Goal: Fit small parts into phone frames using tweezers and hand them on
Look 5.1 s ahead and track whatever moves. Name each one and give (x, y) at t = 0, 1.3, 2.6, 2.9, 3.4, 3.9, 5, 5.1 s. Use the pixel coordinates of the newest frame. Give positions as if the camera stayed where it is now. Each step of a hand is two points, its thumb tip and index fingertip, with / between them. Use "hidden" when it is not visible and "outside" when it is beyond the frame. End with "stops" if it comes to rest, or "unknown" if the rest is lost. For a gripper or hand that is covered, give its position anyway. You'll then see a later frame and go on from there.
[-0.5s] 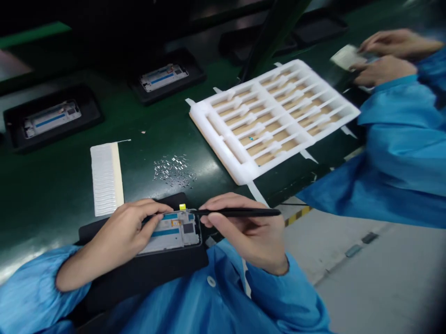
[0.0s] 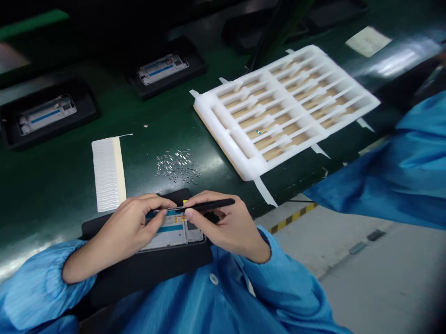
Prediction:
black tweezers: (206, 205) (208, 225) (264, 220) (201, 259) (202, 220) (194, 224) (251, 199) (248, 199)
phone frame with blue strips: (169, 230) (171, 230) (191, 233) (173, 226) (168, 229) (166, 227) (149, 107) (148, 97)
left hand: (170, 210)/(179, 207) (169, 209)/(176, 205) (140, 165)/(139, 157) (170, 238)/(177, 234) (150, 226)/(162, 216) (158, 223)/(172, 211) unknown
right hand: (188, 211)/(183, 209) (191, 219)/(181, 214) (242, 212)/(226, 207) (195, 237)/(177, 238) (203, 213)/(184, 211) (202, 215)/(183, 209) (261, 188)/(229, 195) (255, 189)/(229, 196)

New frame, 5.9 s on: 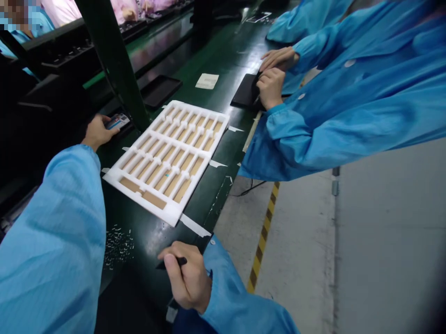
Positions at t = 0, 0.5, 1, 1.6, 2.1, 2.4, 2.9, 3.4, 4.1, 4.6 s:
black tweezers: (172, 263) (177, 264) outside outside outside outside outside outside outside outside
phone frame with blue strips: (116, 122) (115, 139) stops
cream sheet of adhesive strips: (35, 321) (35, 321) (36, 309) outside outside outside outside outside outside outside
left hand: (114, 125)/(109, 121) (86, 190)/(86, 189) (27, 288)/(20, 268) outside outside outside outside outside outside outside
right hand: (168, 256)/(159, 267) (175, 255)/(161, 264) outside outside outside outside outside outside outside outside

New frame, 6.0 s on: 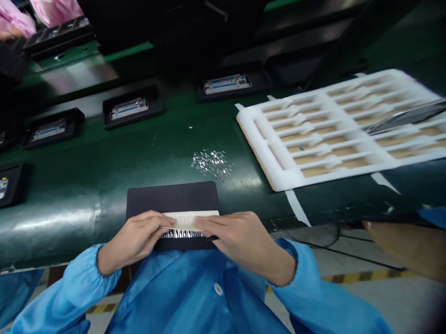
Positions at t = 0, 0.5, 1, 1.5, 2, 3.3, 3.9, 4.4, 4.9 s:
black tweezers: (212, 238) (213, 232) (216, 226) (213, 229) (219, 226) hidden hidden hidden hidden
cream sheet of adhesive strips: (186, 225) (179, 224) (177, 224) (189, 224) (200, 227) (190, 223) (186, 222) (189, 223) (185, 222)
left hand: (166, 228)/(175, 225) (154, 236)/(158, 224) (160, 231)/(166, 207) (185, 221)/(182, 225) (197, 225)/(196, 226) (153, 212)/(160, 207) (145, 215)/(164, 214) (158, 231)/(167, 215) (173, 239)/(181, 215)
right hand: (211, 224)/(199, 229) (211, 223)/(198, 225) (205, 223)/(196, 223) (205, 224)/(199, 224) (206, 227)/(200, 222) (227, 214)/(216, 212) (240, 221)/(214, 213) (227, 231)/(212, 215) (204, 242)/(210, 210)

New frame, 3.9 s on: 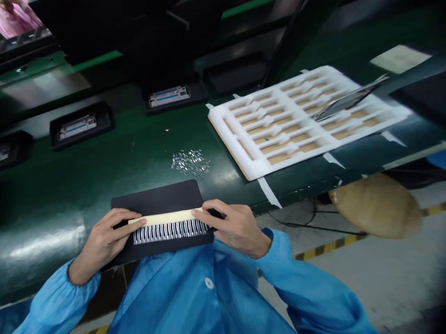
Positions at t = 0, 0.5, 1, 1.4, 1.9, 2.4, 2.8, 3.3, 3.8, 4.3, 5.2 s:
black tweezers: hidden hidden hidden hidden (236, 257) (219, 257) (243, 230) (270, 188) (284, 186) (268, 187) (228, 181)
cream sheet of adhesive strips: (168, 225) (171, 226) (168, 226) (175, 233) (154, 214) (139, 157) (137, 160) (143, 154) stops
phone frame with blue strips: (348, 100) (348, 100) (348, 100) (348, 100) (348, 100) (348, 100) (348, 100) (348, 100) (379, 72) (440, 1) (181, 211)
left hand: (129, 226)/(148, 221) (143, 239)/(152, 222) (160, 245)/(164, 219) (148, 255)/(150, 233) (119, 195)/(118, 184) (135, 149)/(130, 140) (139, 186)/(137, 160) (286, 140)/(279, 132) (399, 80)/(394, 63) outside (173, 205)/(186, 198)
right hand: (219, 216)/(195, 213) (208, 227)/(194, 215) (189, 242)/(191, 210) (195, 248)/(200, 213) (205, 256)/(202, 234) (202, 240)/(198, 227) (222, 221)/(225, 208) (294, 175)/(242, 183) (290, 176)/(250, 185) (283, 178)/(248, 183) (216, 178)/(215, 176)

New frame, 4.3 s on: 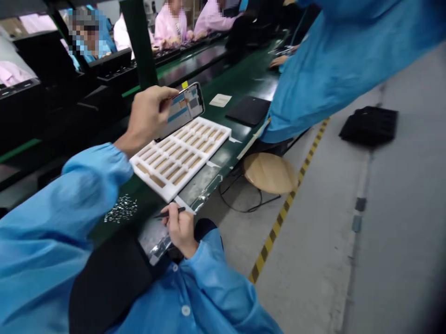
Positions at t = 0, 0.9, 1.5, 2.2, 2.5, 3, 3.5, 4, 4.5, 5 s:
black tweezers: (169, 212) (149, 218) (147, 222) (127, 239) (126, 239) (126, 238) (126, 238) (127, 238) (126, 243) (126, 251)
phone frame with blue strips: (178, 111) (116, 266) (116, 271) (119, 274) stops
left hand: (169, 105)/(177, 98) (96, 268)/(109, 254) (104, 253)/(116, 249) (107, 252)/(119, 247) (108, 253)/(119, 249) (109, 252)/(118, 249) stops
right hand: (171, 204)/(160, 215) (139, 220)/(141, 217) (135, 226)/(136, 223) (116, 248)/(115, 246) (115, 248)/(115, 246) (115, 247)/(114, 246) (115, 246)/(113, 245) (117, 245)/(114, 244) (118, 247)/(111, 245) (120, 254)/(108, 250)

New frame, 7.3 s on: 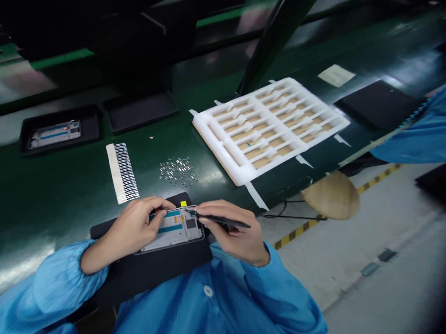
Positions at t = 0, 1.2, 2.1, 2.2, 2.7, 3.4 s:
black tweezers: (223, 220) (213, 209) (222, 239) (226, 260) (221, 277) (278, 230)
phone frame with blue strips: (169, 229) (178, 247) (181, 248) (180, 246) (179, 239) (205, 205)
left hand: (167, 211)/(175, 210) (167, 216)/(168, 220) (173, 232)/(176, 229) (174, 233)/(175, 231) (175, 236)/(173, 237) (152, 208)/(151, 191)
right hand: (203, 216)/(197, 214) (196, 225)/(191, 228) (204, 233)/(191, 230) (208, 242)/(191, 232) (213, 255)/(193, 239) (247, 209)/(237, 200)

